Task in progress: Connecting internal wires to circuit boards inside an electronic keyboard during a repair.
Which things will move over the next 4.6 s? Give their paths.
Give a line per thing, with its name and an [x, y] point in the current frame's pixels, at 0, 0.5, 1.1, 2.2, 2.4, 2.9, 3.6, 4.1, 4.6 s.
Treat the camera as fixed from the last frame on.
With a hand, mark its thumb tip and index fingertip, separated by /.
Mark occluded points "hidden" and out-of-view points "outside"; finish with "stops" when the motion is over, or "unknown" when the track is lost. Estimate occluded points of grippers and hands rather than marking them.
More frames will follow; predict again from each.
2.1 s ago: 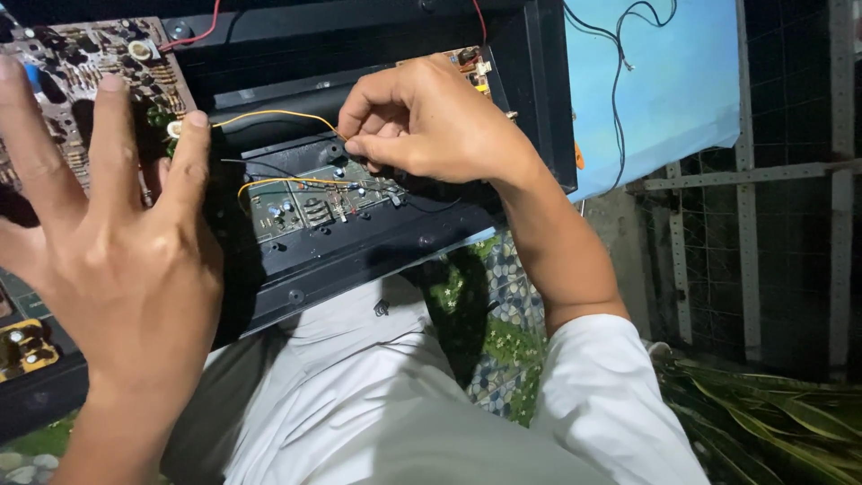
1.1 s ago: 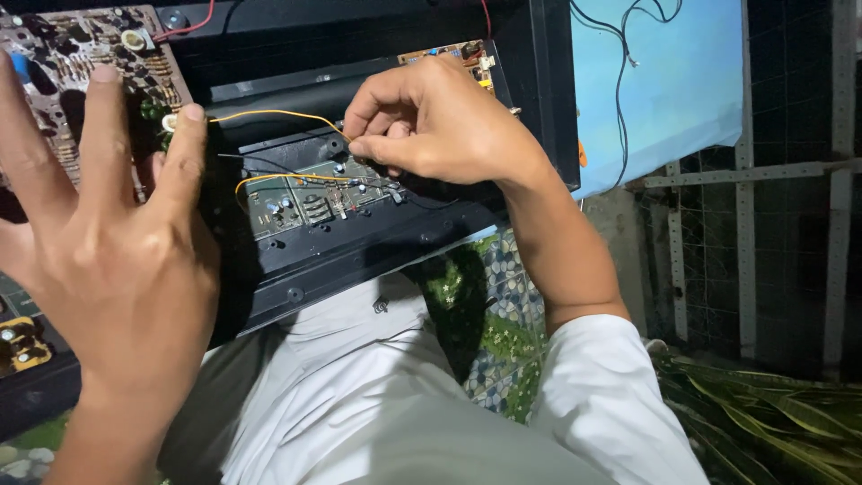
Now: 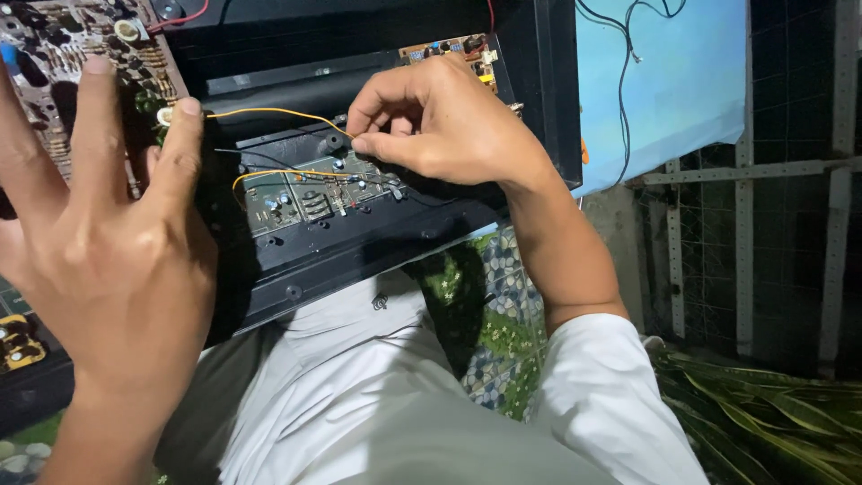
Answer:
yellow wire: [283, 110] [283, 105] [286, 116] [293, 115] [292, 115] [293, 110] [295, 115] [295, 118] [302, 127]
right hand: [366, 147]/[358, 141] [361, 147]/[353, 138] [368, 151]/[360, 145] [370, 155]/[371, 127] [372, 155]/[373, 127] [372, 156]/[374, 125] [376, 156]/[379, 123] [379, 157]/[379, 125] [388, 162]/[382, 130]

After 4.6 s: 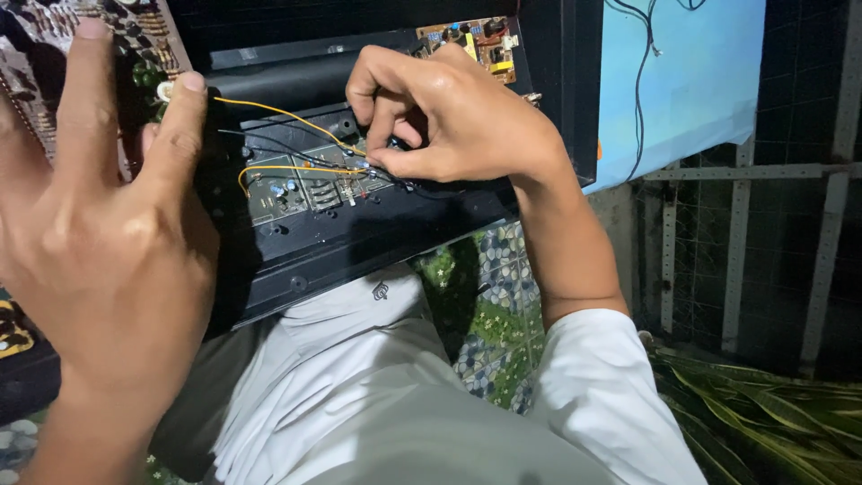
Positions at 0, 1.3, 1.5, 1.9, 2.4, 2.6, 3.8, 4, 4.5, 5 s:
yellow wire: [295, 117] [288, 118] [253, 84] stops
left hand: [149, 133]/[193, 76] [120, 158]/[121, 36] [119, 309]/[86, 242] [183, 431]/[190, 391] [111, 347]/[80, 349] [155, 318]/[139, 310] [270, 302]/[265, 295] [303, 259]/[299, 254] [310, 234]/[308, 233] [196, 343]/[104, 316]
right hand: [385, 155]/[379, 121] [384, 156]/[381, 123] [377, 154]/[375, 111] [451, 135]/[462, 101] [508, 283]/[516, 268] [435, 313]/[428, 295] outside outside outside [70, 24]/outside

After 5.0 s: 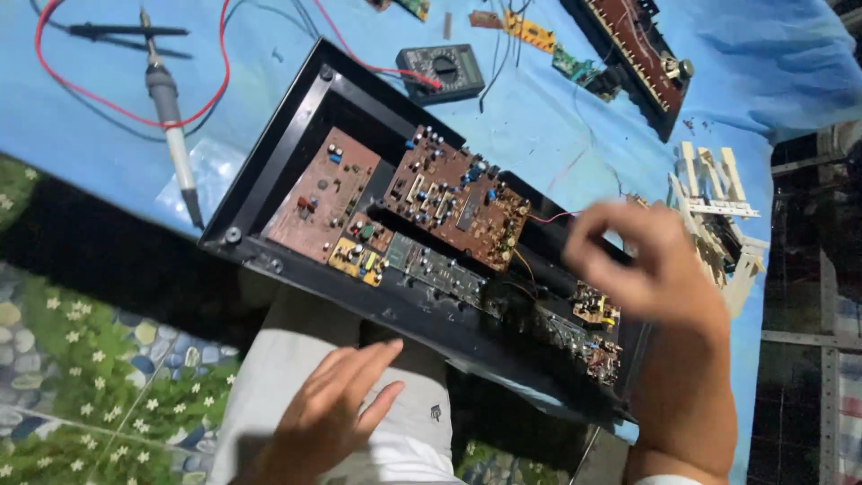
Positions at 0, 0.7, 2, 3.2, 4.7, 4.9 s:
short thin pale wire: [509, 193] [443, 422] [403, 436] [379, 179] [453, 173] [457, 179]
left hand: [399, 393]/[395, 345] [395, 417]/[374, 421] [370, 459]/[368, 453] [286, 386]/[284, 387] [238, 413]/[241, 410] [239, 388]/[250, 361]
right hand: [585, 263]/[576, 254] [493, 434]/[493, 423] [429, 447]/[428, 438] [402, 194]/[394, 194] [479, 182]/[475, 184] [477, 188]/[473, 192]

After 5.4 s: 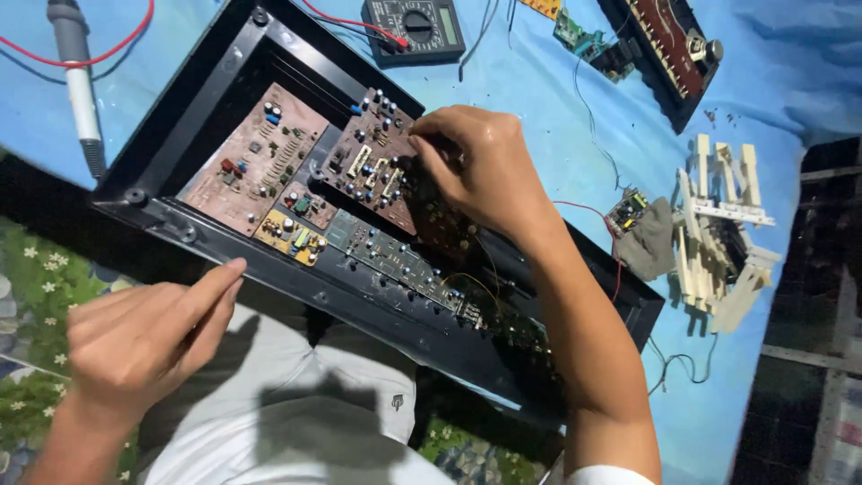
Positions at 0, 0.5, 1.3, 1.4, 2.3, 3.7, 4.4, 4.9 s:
short thin pale wire: [401, 129] [400, 113] [367, 51] [358, 77] [341, 111] [333, 121] stops
left hand: [214, 279]/[228, 259] [189, 223]/[200, 208] [293, 131]/[283, 102] [300, 121]/[271, 61] [304, 115]/[306, 109] [326, 159]/[325, 144] [301, 201]/[310, 211] [274, 150]/[264, 127]
right hand: [419, 140]/[417, 132] [419, 119]/[416, 114] [385, 72]/[387, 66] [376, 88]/[377, 84] [365, 119]/[364, 111] [335, 94]/[333, 86] [452, 1]/outside [361, 83]/[361, 79]

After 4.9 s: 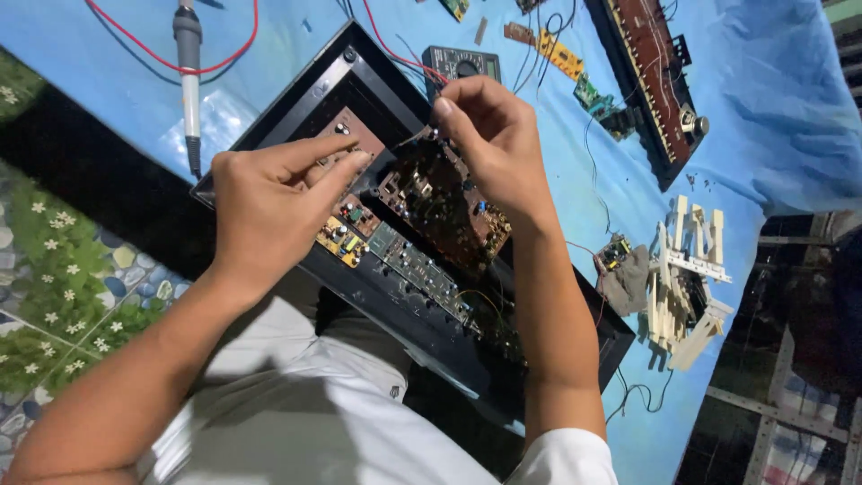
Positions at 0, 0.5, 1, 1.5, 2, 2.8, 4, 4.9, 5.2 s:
short thin pale wire: [409, 139] [361, 126] [391, 110] [373, 116] [372, 113] [367, 124] [373, 132] stops
left hand: [357, 157]/[351, 134] [367, 147]/[377, 147] [356, 154]/[371, 172] [355, 143]/[344, 92] [357, 201]/[360, 182] [375, 236]/[379, 216] [369, 236]/[373, 215] stops
right hand: [439, 110]/[438, 106] [373, 158]/[373, 155] [402, 121]/[376, 120] [396, 139]/[395, 130] [391, 140]/[390, 137] [387, 150]/[387, 145] [385, 153]/[386, 147] stops

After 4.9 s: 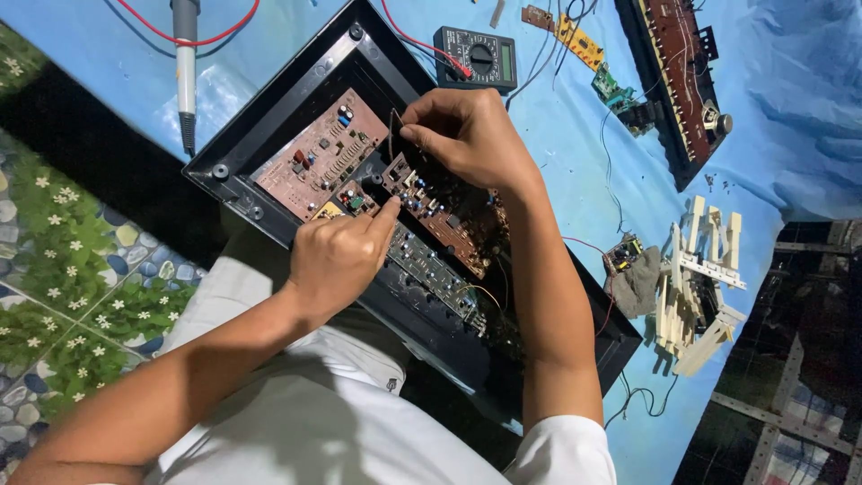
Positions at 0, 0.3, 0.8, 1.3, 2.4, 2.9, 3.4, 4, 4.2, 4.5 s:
short thin pale wire: [392, 113] [387, 114] [384, 113] [385, 117] [397, 128] [399, 132] [391, 107] [398, 128] [412, 135] [419, 141]
left hand: [381, 215]/[387, 196] [380, 215]/[387, 196] [380, 214]/[387, 195] [381, 213]/[386, 195] [378, 211]/[384, 194] [377, 210]/[382, 195] [357, 174]/[359, 161] [362, 131]/[372, 133] [389, 144]/[366, 182] [387, 154]/[358, 194]
right hand: [406, 134]/[406, 126] [406, 136]/[406, 128] [406, 135]/[406, 127] [408, 137]/[408, 129] [410, 142]/[411, 135] [409, 141]/[408, 132] [413, 131]/[414, 122] [428, 145]/[428, 132] [433, 148]/[432, 134] [448, 136]/[447, 131]

